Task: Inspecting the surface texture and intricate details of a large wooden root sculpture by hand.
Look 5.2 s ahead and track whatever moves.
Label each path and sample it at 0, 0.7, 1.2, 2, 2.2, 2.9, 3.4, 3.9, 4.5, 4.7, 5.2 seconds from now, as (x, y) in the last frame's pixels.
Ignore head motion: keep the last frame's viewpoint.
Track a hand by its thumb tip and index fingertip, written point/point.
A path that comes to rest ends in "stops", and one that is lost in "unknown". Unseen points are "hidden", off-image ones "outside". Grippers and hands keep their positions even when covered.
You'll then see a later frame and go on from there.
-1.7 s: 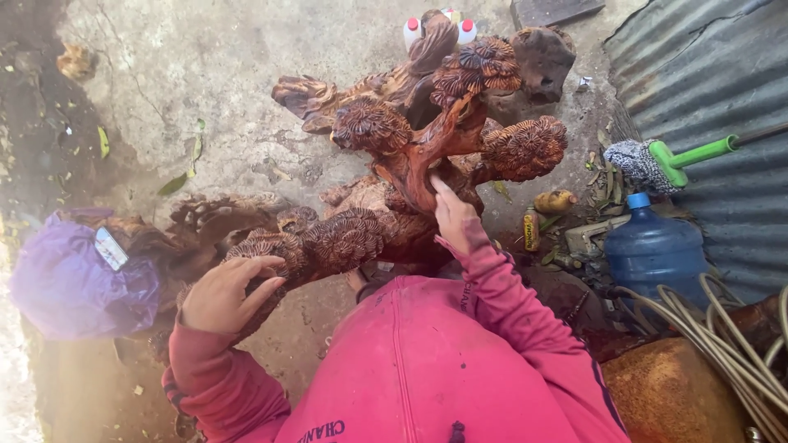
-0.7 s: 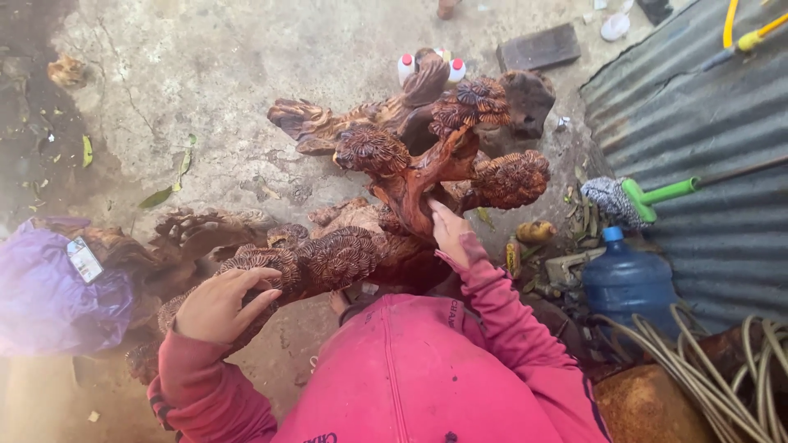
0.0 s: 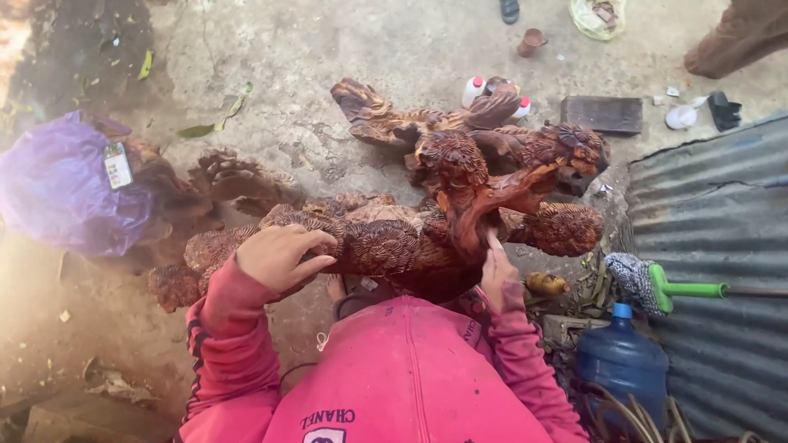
left hand: (331, 260)/(332, 244) (346, 259)/(329, 245) (342, 263)/(329, 248) (330, 262)/(333, 245) (329, 262)/(334, 244) (329, 260)/(336, 245) (320, 257)/(328, 241) (326, 260)/(330, 246) stops
right hand: (491, 254)/(489, 232) (495, 226)/(493, 207) (493, 242)/(495, 219) (482, 247)/(485, 225) (510, 268)/(511, 248) (508, 216)/(536, 198) (498, 209)/(490, 205) (528, 214)/(521, 216) (483, 213)/(499, 203) (513, 212)/(527, 204) (486, 213)/(507, 203)

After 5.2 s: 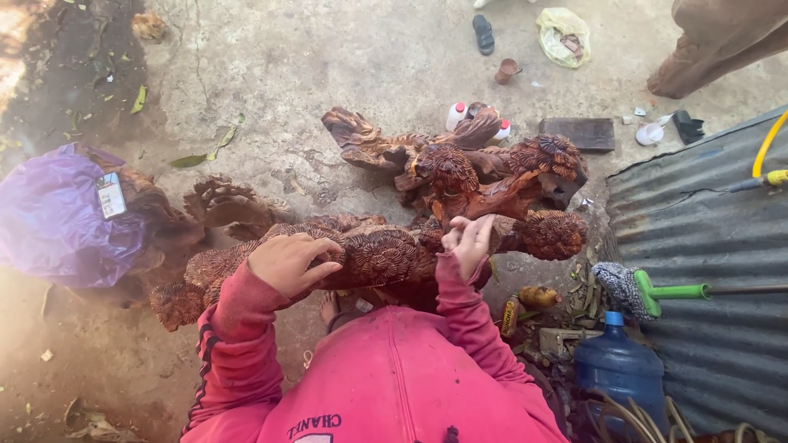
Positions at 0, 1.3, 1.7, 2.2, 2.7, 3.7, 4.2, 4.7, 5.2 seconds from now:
left hand: (335, 266)/(335, 253) (334, 266)/(331, 254) (335, 265)/(333, 254) (333, 254)/(328, 248) (329, 247)/(324, 249) (329, 250)/(322, 255) (328, 249)/(319, 254) (332, 259)/(325, 260) (326, 269)/(322, 264)
right hand: (477, 221)/(495, 212) (494, 222)/(516, 215) (495, 223)/(510, 213) (509, 225)/(511, 213) (500, 226)/(504, 212) (487, 223)/(495, 209) (505, 229)/(517, 216) (488, 231)/(502, 219) (473, 222)/(495, 214)

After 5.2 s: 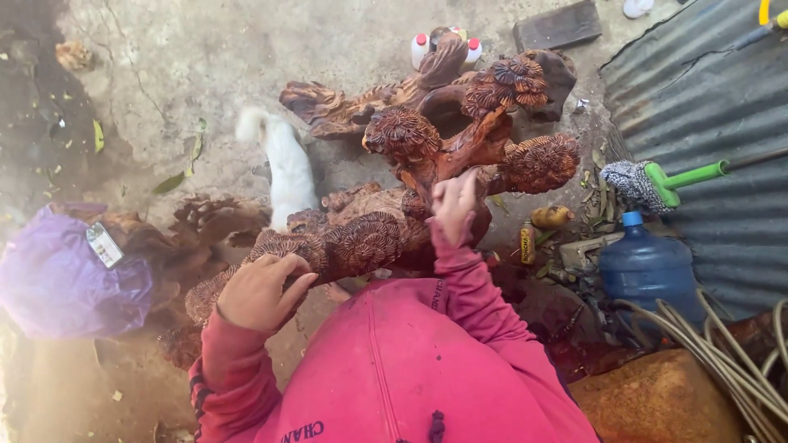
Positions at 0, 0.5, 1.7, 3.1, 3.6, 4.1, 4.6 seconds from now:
right hand: (454, 179)/(477, 162) (469, 178)/(497, 155) (454, 194)/(472, 163) (486, 155)/(463, 117) (447, 216)/(439, 171) (459, 231)/(431, 202) (469, 221)/(457, 193)

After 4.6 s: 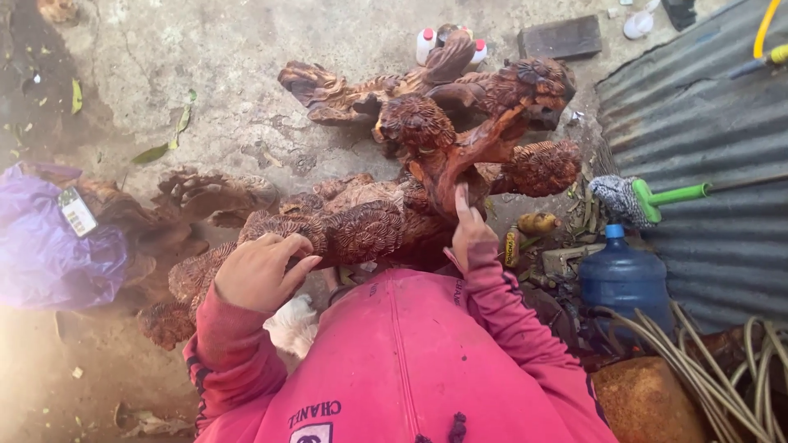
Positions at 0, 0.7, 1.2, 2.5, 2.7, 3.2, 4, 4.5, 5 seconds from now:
small piece of sandpaper: hidden hidden hidden hidden hidden hidden (453, 131) (437, 126) (425, 105)
right hand: (466, 218)/(458, 189) (467, 196)/(462, 163) (473, 199)/(458, 180) (472, 206)/(480, 178) (477, 207)/(479, 175) (476, 200)/(488, 186) (443, 173)/(449, 130) (434, 159)/(430, 122) (412, 134)/(427, 93)

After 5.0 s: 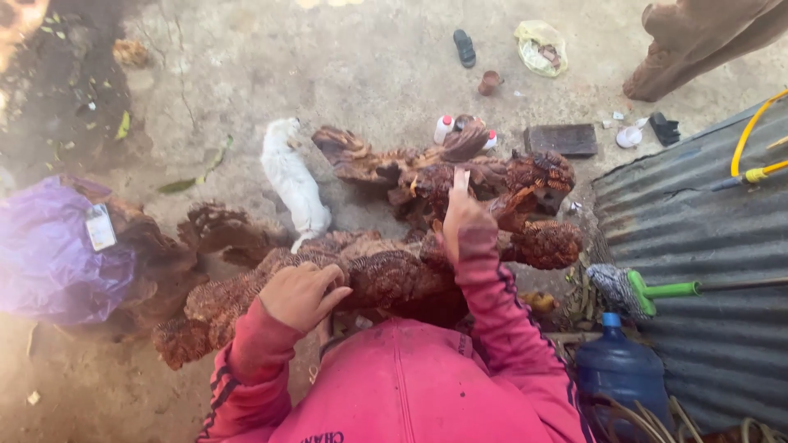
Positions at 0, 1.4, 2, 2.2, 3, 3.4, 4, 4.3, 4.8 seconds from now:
small piece of sandpaper: (462, 178) (429, 185) hidden hidden (467, 227) (456, 199) (403, 262) (391, 254) (397, 254)
left hand: (343, 289)/(332, 286) (353, 290)/(343, 282) (353, 293)/(339, 286) (352, 291)/(341, 286) (350, 292)/(342, 288) (351, 294)/(342, 290) (302, 276)/(288, 273) (309, 286)/(295, 280) (310, 288)/(297, 283)
right hand: (447, 200)/(464, 169) (432, 201)/(427, 193) (464, 219)/(455, 205) (474, 231)/(471, 216) (465, 243)/(473, 244) (455, 215)/(457, 206) (411, 274)/(402, 260) (399, 267)/(406, 269) (426, 288)/(417, 276)

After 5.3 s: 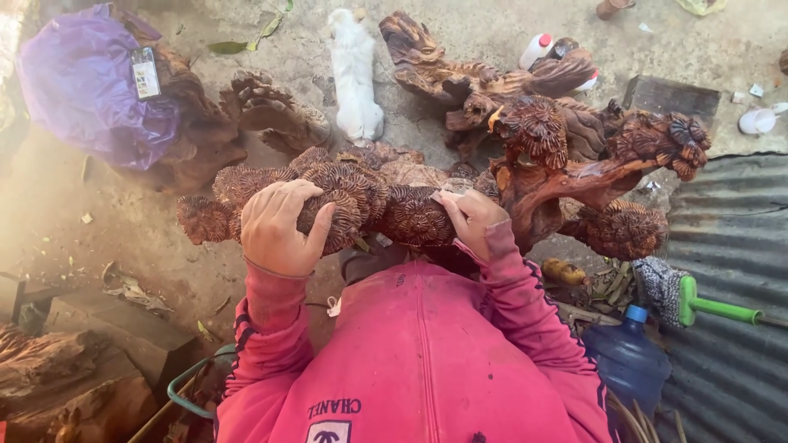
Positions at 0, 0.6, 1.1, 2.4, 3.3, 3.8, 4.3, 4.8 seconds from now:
small piece of sandpaper: (448, 193) (420, 194) (398, 209) hidden hidden hidden hidden hidden
left hand: (334, 205)/(321, 194) (332, 206)/(318, 194) (334, 206)/(319, 195) (331, 200)/(317, 194) (344, 244)/(329, 197) (315, 267)/(333, 215) (303, 257)/(327, 215) (316, 249)/(342, 215)
right hand: (440, 199)/(440, 200) (427, 197)/(426, 193) (402, 208)/(405, 209) (399, 178)/(409, 184) (401, 190)/(405, 198) (405, 185)/(407, 183) (410, 197)/(413, 192) (420, 182)/(424, 175)

